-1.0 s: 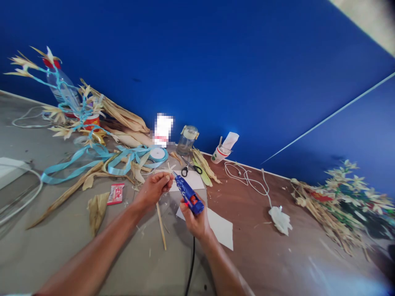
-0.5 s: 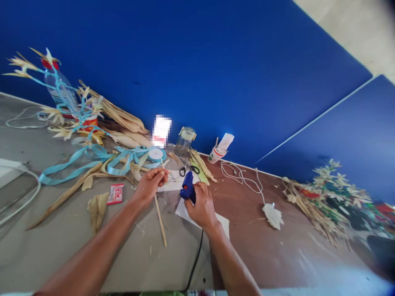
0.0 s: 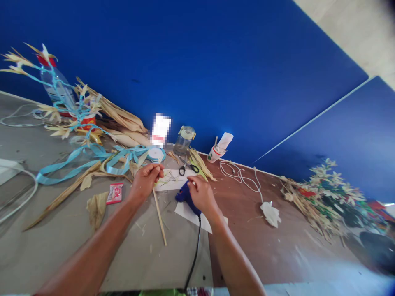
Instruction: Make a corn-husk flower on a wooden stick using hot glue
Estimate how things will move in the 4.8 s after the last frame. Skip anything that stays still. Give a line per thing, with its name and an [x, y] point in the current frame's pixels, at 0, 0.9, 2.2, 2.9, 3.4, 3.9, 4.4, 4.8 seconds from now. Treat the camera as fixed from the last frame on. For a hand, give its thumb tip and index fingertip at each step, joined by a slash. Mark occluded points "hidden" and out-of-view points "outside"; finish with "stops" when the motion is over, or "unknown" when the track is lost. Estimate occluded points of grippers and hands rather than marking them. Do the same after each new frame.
small corn-husk flower: [159, 163] [171, 171] [174, 174] [173, 172] [172, 170] stops
left hand: [162, 168]/[164, 170] [170, 173]/[171, 175] [173, 177]/[175, 183] [171, 178]/[175, 181] [169, 176]/[172, 180] [169, 176]/[172, 180] [169, 176]/[173, 176] [168, 176]/[172, 176]
right hand: [189, 182]/[184, 178] [181, 167]/[183, 170] [178, 169]/[177, 171] [178, 170]/[178, 171] [181, 169]/[177, 168] [175, 173]/[173, 172] stops

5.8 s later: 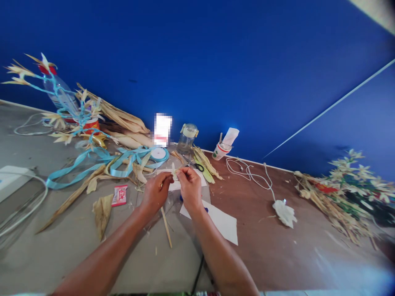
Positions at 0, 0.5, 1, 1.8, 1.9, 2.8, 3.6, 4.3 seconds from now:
right hand: [178, 171]/[177, 173] [179, 172]/[175, 170] [172, 175]/[175, 175] [171, 175]/[173, 174] [171, 175]/[173, 174] [173, 175]/[176, 175] stops

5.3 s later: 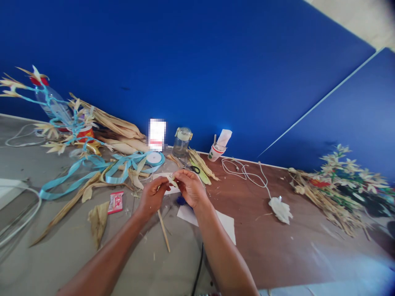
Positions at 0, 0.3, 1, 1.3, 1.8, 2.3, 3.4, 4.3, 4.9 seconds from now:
small corn-husk flower: [172, 179] [173, 179] [168, 178] [169, 177] [167, 178] [167, 178] [170, 176] [157, 173] [150, 169]
left hand: [170, 183]/[173, 184] [169, 184]/[174, 184] [163, 181]/[166, 178] [162, 180]/[166, 177] [162, 180]/[165, 177] [162, 180]/[166, 177] [167, 181]/[169, 185] [158, 174]/[160, 174] [155, 172]/[156, 172]
right hand: [176, 174]/[176, 176] [176, 174]/[177, 177] [181, 172]/[179, 171] [177, 175]/[174, 174] [174, 177]/[169, 182] [173, 175]/[178, 188] [177, 178]/[174, 172] [178, 181]/[176, 179] [174, 183]/[171, 182]

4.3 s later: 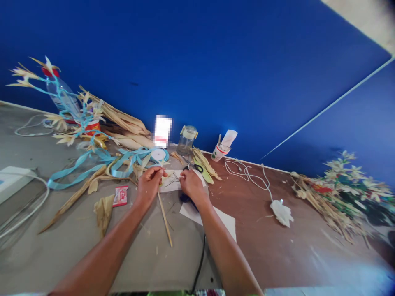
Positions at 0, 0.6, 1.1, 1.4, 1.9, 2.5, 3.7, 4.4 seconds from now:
small corn-husk flower: [163, 169] [156, 164] [151, 160] [151, 160] [159, 166] [160, 167] [159, 167] [155, 164]
pale corn-husk strip: [169, 179] [169, 179] [158, 185] [159, 181] [173, 174] [173, 172] stops
left hand: [164, 170]/[165, 170] [161, 168]/[162, 168] [155, 165]/[157, 165] [155, 165]/[157, 166] [167, 171]/[165, 172] [169, 171]/[167, 175] [169, 171]/[168, 175] [166, 169]/[165, 171]
right hand: [182, 178]/[180, 176] [178, 180]/[174, 179] [167, 182]/[161, 180] [166, 183]/[163, 184] [184, 172]/[177, 173] [183, 171]/[177, 167] [174, 171]/[176, 176] [173, 170]/[174, 174]

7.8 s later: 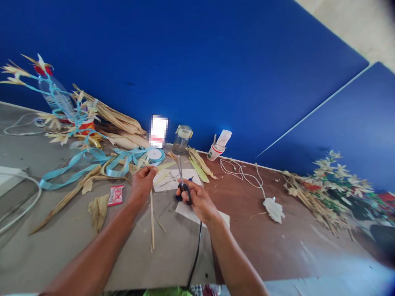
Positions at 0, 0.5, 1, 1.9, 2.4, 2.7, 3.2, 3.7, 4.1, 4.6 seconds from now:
small corn-husk flower: [146, 164] [155, 166] [154, 166] [150, 164] [154, 165] [155, 166] [161, 169] [162, 167] [159, 168] [165, 170]
black-handled scissors: [182, 182] [183, 169] [187, 169] [179, 169] [176, 172] [176, 175] [179, 174] [183, 171] stops
pale corn-husk strip: [164, 166] [170, 172] [169, 171] [165, 174] [166, 177] [166, 176] [170, 176] [171, 172] [169, 173] [173, 181]
left hand: [159, 168]/[158, 171] [167, 172]/[165, 175] [162, 168]/[164, 174] [162, 169]/[158, 170] [166, 173]/[164, 175] [165, 174]/[164, 175] [170, 175]/[168, 180] [173, 176]/[171, 178] [171, 175]/[169, 179] [175, 180]/[171, 186]
right hand: [182, 192]/[179, 181] [176, 169]/[181, 164] [180, 168]/[186, 165] [170, 173]/[177, 167] [171, 178]/[176, 166] [169, 180]/[176, 170] [170, 180]/[178, 170] [175, 174]/[183, 170] [177, 173]/[183, 166] [175, 176]/[183, 167]

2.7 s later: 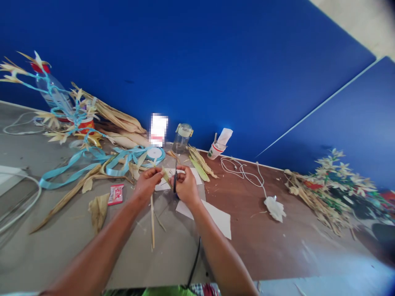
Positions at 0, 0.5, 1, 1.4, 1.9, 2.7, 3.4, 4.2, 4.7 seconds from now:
small corn-husk flower: [155, 165] [161, 168] [162, 166] [159, 167] [165, 169] [154, 164] [156, 166] stops
black-handled scissors: [176, 174] [179, 173] [184, 170] [186, 170] [183, 170] [181, 177] [175, 184] [174, 183] [185, 178]
left hand: [165, 173]/[164, 174] [170, 174]/[168, 178] [173, 175]/[171, 177] [171, 174]/[169, 178] [175, 179]/[171, 185] [164, 169]/[163, 175] [165, 172]/[165, 178] [166, 172]/[166, 178] [169, 173]/[168, 179]
right hand: [169, 179]/[176, 168] [170, 178]/[178, 169] [176, 173]/[183, 169] [177, 171]/[184, 165] [175, 174]/[183, 166] [173, 184]/[175, 177] [168, 191]/[168, 184] [166, 190]/[167, 182] [179, 180]/[181, 173]

